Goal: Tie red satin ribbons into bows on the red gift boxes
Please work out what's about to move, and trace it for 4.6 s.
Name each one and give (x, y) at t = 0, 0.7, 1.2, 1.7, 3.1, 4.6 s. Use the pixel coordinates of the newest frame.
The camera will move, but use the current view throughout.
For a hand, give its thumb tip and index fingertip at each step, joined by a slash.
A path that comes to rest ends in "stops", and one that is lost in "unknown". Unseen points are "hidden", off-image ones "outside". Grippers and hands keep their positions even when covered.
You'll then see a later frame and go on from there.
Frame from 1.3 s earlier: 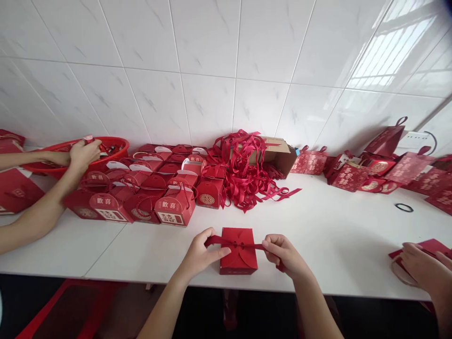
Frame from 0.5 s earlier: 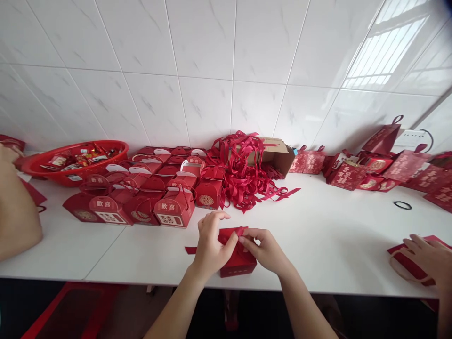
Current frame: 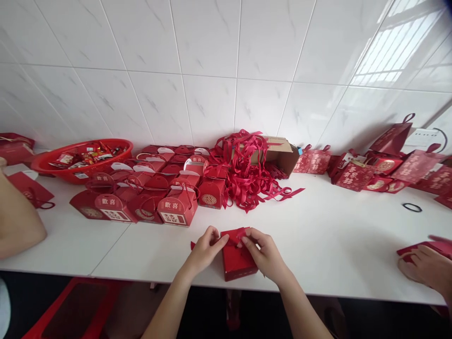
plain red gift box with gold lettering: (238, 256) (236, 257) (236, 255) (236, 256) (236, 263) (233, 264)
red satin ribbon: (237, 238) (242, 233) (237, 239) (236, 238) (239, 253) (238, 258)
left hand: (227, 234)/(220, 241) (240, 221)/(246, 221) (231, 241)/(230, 244) (229, 241)/(229, 242) (230, 248)/(236, 251) (186, 225)/(194, 236)
right hand: (244, 237)/(237, 243) (238, 239)/(239, 252) (241, 237)/(243, 236) (243, 240)/(239, 235) (248, 254)/(241, 249) (248, 251)/(227, 251)

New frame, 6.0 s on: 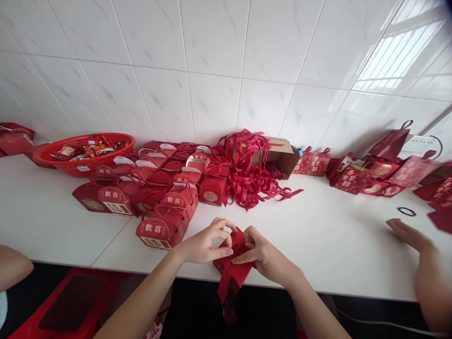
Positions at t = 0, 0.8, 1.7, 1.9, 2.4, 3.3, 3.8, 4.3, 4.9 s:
red satin ribbon: (234, 254) (238, 251) (240, 249) (240, 250) (240, 248) (240, 248) (242, 250) (235, 250) (231, 250)
left hand: (230, 251)/(227, 253) (239, 244)/(223, 247) (237, 249)/(218, 253) (237, 251)/(219, 254) (237, 250)/(232, 253) (237, 249)/(226, 257) (239, 251)/(227, 258) (234, 227)/(232, 234) (236, 219)/(240, 230)
right hand: (242, 257)/(229, 264) (251, 244)/(242, 253) (256, 238)/(260, 246) (255, 237)/(257, 243) (250, 242)/(247, 243) (257, 232)/(255, 237) (257, 231)/(256, 235) (256, 233)/(251, 233) (234, 249)/(235, 253)

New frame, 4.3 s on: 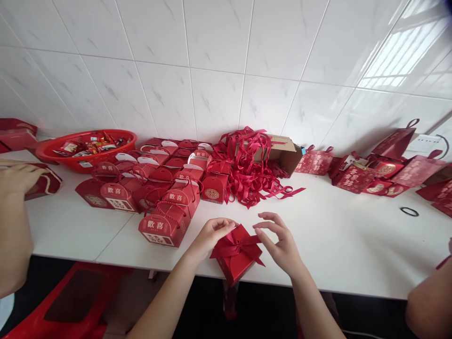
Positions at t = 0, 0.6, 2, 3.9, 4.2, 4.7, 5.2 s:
plain red gift box with gold lettering: (236, 255) (233, 256) (362, 197) stops
red satin ribbon: (237, 247) (233, 247) (367, 190) stops
red gift box with printed flaps and red cord handles: (163, 225) (163, 225) (198, 239) (229, 247) (230, 240) (233, 242) (234, 241)
red satin ribbon: hidden hidden hidden (341, 231) (280, 246) (270, 251) (269, 250)
left hand: (235, 224)/(234, 231) (237, 217)/(242, 228) (200, 257)/(179, 230) (219, 237)/(215, 217) (222, 228)/(226, 219) (232, 229)/(239, 226) (236, 230)/(241, 228)
right hand: (258, 230)/(253, 230) (235, 245)/(236, 250) (295, 238)/(310, 230) (397, 195)/(388, 194) (265, 221)/(262, 218) (250, 228)/(253, 224) (248, 226)/(249, 223)

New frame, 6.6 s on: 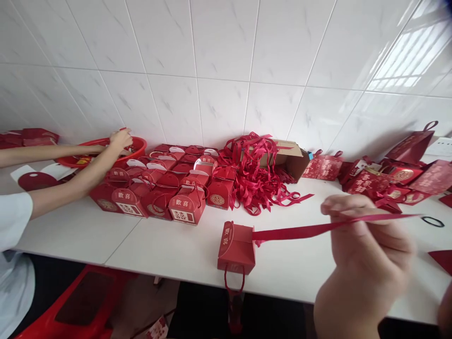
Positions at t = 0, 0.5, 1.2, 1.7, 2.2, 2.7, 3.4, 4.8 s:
red gift box with printed flaps and red cord handles: (237, 248) (237, 248) (239, 249) (238, 250) (236, 251) (238, 251) (249, 247) (249, 247)
red satin ribbon: (314, 230) (302, 244) (287, 262) (259, 254) (254, 252) (256, 248) (229, 236) (249, 239)

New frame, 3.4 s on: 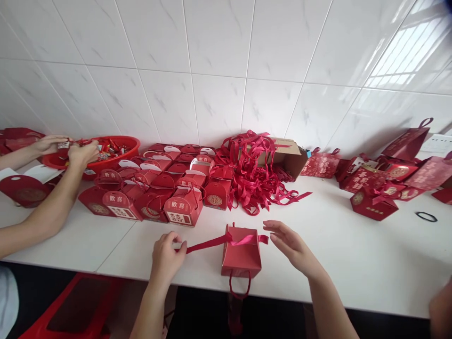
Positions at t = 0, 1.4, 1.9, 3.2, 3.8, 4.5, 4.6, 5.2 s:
red gift box with printed flaps and red cord handles: (241, 251) (241, 251) (257, 262) (253, 259) stops
red satin ribbon: (227, 238) (248, 242) (248, 246) (251, 247) (253, 246) (253, 246) (255, 245) (278, 220)
left hand: (189, 240)/(183, 243) (220, 234)/(208, 247) (216, 234)/(203, 247) (224, 272)/(229, 269) (210, 242)/(215, 229) (190, 238)/(192, 231) (189, 232)/(188, 224) (255, 208)/(256, 209)
right hand: (272, 233)/(264, 227) (285, 237)/(283, 245) (272, 229)/(277, 247) (286, 260)/(277, 269) (289, 252)/(287, 242) (309, 245)/(311, 249) (319, 239)/(321, 242) (290, 206)/(286, 209)

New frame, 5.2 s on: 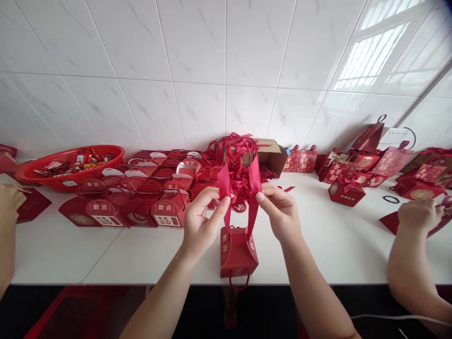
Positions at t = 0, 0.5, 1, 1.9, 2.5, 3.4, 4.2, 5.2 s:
red satin ribbon: (250, 209) (251, 209) (238, 215) (235, 240) (233, 243) (236, 242) (231, 235) (227, 238)
left hand: (229, 200)/(231, 201) (231, 201)/(237, 204) (236, 211)/(235, 202) (190, 243)/(189, 239) (222, 246)/(209, 255) (204, 231)/(201, 236) (220, 236)/(216, 239) (215, 235)/(219, 231)
right hand: (259, 196)/(256, 199) (257, 198)/(253, 199) (246, 215)/(237, 216) (281, 235)/(281, 226) (249, 237)/(257, 248) (258, 240)/(253, 247) (237, 235)/(231, 238) (233, 237)/(228, 244)

